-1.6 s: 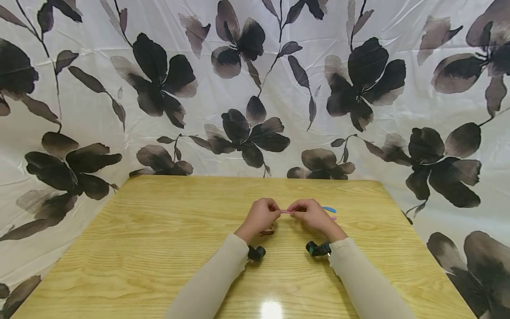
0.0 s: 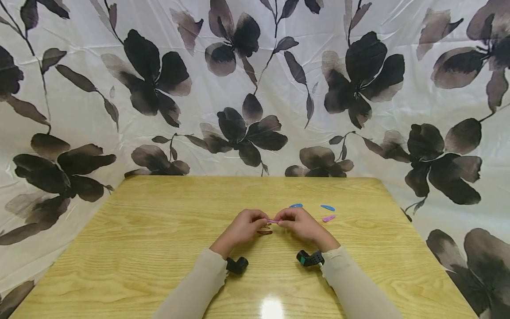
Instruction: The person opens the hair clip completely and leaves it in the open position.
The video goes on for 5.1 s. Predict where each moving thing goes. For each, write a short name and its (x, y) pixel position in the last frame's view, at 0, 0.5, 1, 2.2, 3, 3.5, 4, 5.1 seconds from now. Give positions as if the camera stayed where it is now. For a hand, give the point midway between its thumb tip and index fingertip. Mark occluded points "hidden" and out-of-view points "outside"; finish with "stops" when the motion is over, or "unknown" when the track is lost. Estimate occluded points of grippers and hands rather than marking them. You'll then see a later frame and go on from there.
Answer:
pink hair clip: (273, 222) (274, 223) (274, 225) (268, 232) (267, 240) stops
left hand: (261, 219) (261, 221) (264, 223) (258, 230) (255, 240) stops
right hand: (268, 221) (269, 222) (270, 223) (266, 228) (263, 237) (263, 238) (264, 238) (269, 233)

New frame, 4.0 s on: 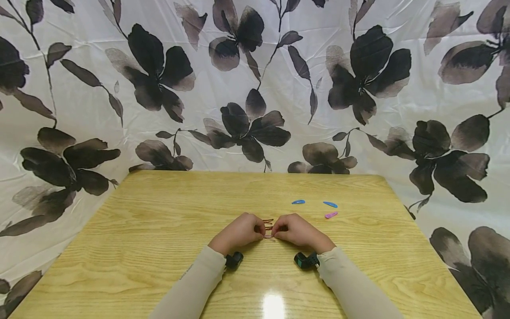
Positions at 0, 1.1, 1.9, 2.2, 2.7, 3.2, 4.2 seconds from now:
left hand: (257, 236) (259, 233) (271, 216) (276, 209) (280, 202) stops
right hand: (266, 234) (271, 229) (282, 215) (285, 209) (289, 203) (293, 200) (294, 200)

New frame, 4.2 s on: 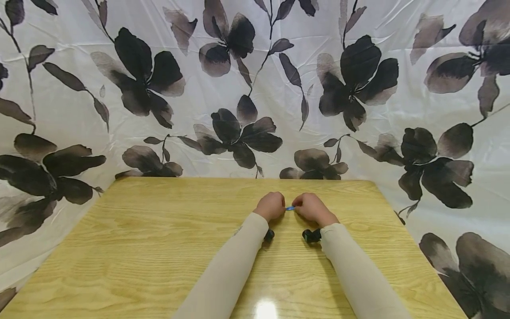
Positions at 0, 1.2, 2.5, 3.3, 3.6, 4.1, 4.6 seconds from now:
blue hair clip: (290, 208) (290, 211) (286, 210) (279, 214) (276, 217) (271, 219) (268, 221)
left hand: (275, 208) (274, 209) (272, 209) (265, 214) (263, 216) (258, 219) (255, 222)
right hand: (286, 206) (287, 210) (282, 209) (275, 213) (272, 214) (269, 218) (264, 220)

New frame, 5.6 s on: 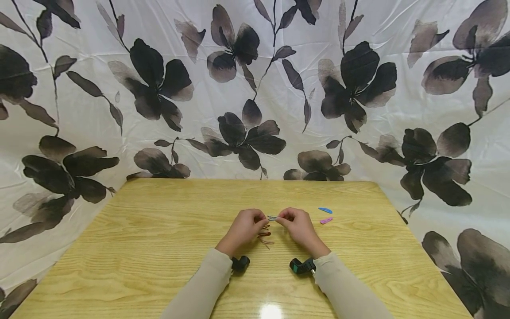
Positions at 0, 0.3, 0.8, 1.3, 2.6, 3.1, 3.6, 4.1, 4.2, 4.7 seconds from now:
left hand: (260, 221) (259, 220) (256, 221) (253, 220) (252, 221) (254, 219) (264, 217) (278, 215) (281, 215) (292, 214)
right hand: (269, 218) (268, 218) (267, 218) (264, 219) (263, 219) (266, 218) (274, 214) (287, 210) (290, 209) (303, 209)

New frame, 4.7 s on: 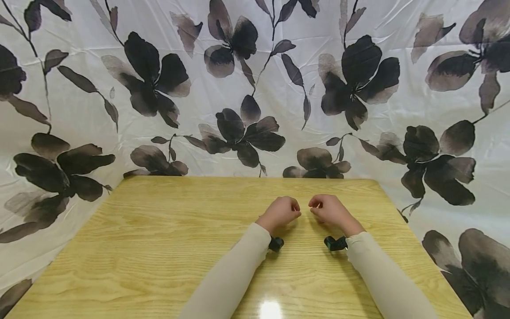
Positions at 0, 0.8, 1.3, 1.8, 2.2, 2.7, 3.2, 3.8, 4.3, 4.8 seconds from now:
pink hair clip: (325, 219) (325, 219) (325, 219) (325, 219) (328, 219) (326, 220) (324, 220) (319, 218) (313, 216) (307, 214)
left hand: (291, 212) (301, 211) (306, 216) (310, 220) (313, 220) (309, 221) (307, 219) (303, 214) (298, 212) (294, 212)
right hand: (302, 207) (315, 208) (318, 212) (320, 215) (323, 217) (322, 218) (320, 221) (314, 219) (308, 215) (303, 213)

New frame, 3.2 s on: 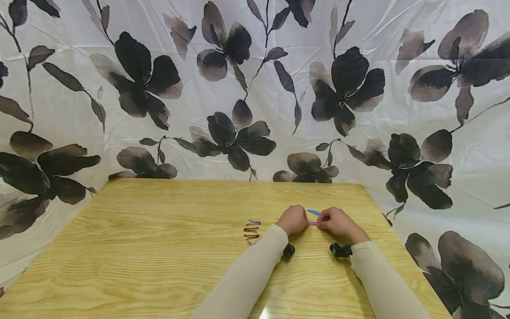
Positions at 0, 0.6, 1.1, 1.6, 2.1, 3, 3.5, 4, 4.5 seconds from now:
pink hair clip: (313, 223) (309, 221) (303, 219) (297, 217) (288, 216) (269, 219) (264, 221) (263, 224) (263, 226)
left hand: (297, 222) (293, 218) (288, 215) (284, 215) (276, 216) (257, 218) (252, 222) stops
right hand: (309, 224) (304, 222) (298, 218) (293, 217) (284, 217) (266, 219) (260, 222) (259, 224) (260, 226)

